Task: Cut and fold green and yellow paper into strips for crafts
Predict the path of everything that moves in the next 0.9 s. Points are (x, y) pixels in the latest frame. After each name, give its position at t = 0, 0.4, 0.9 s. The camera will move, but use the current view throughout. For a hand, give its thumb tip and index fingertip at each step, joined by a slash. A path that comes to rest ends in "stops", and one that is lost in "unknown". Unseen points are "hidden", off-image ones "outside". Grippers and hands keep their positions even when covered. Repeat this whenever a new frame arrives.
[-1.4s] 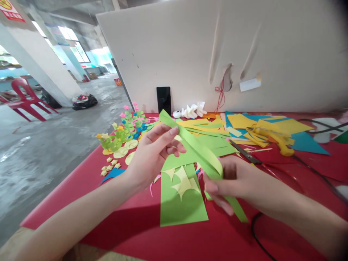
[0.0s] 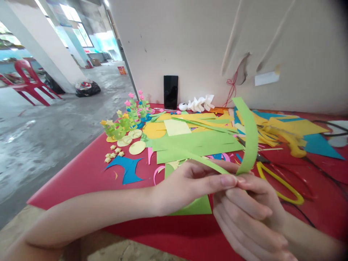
green paper strips: (239, 171) (238, 171) (218, 186)
left hand: (238, 179)/(252, 175) (234, 176)/(245, 177) (225, 159)/(242, 169)
right hand: (232, 179)/(263, 210) (211, 162)/(232, 199) (197, 179)/(209, 201)

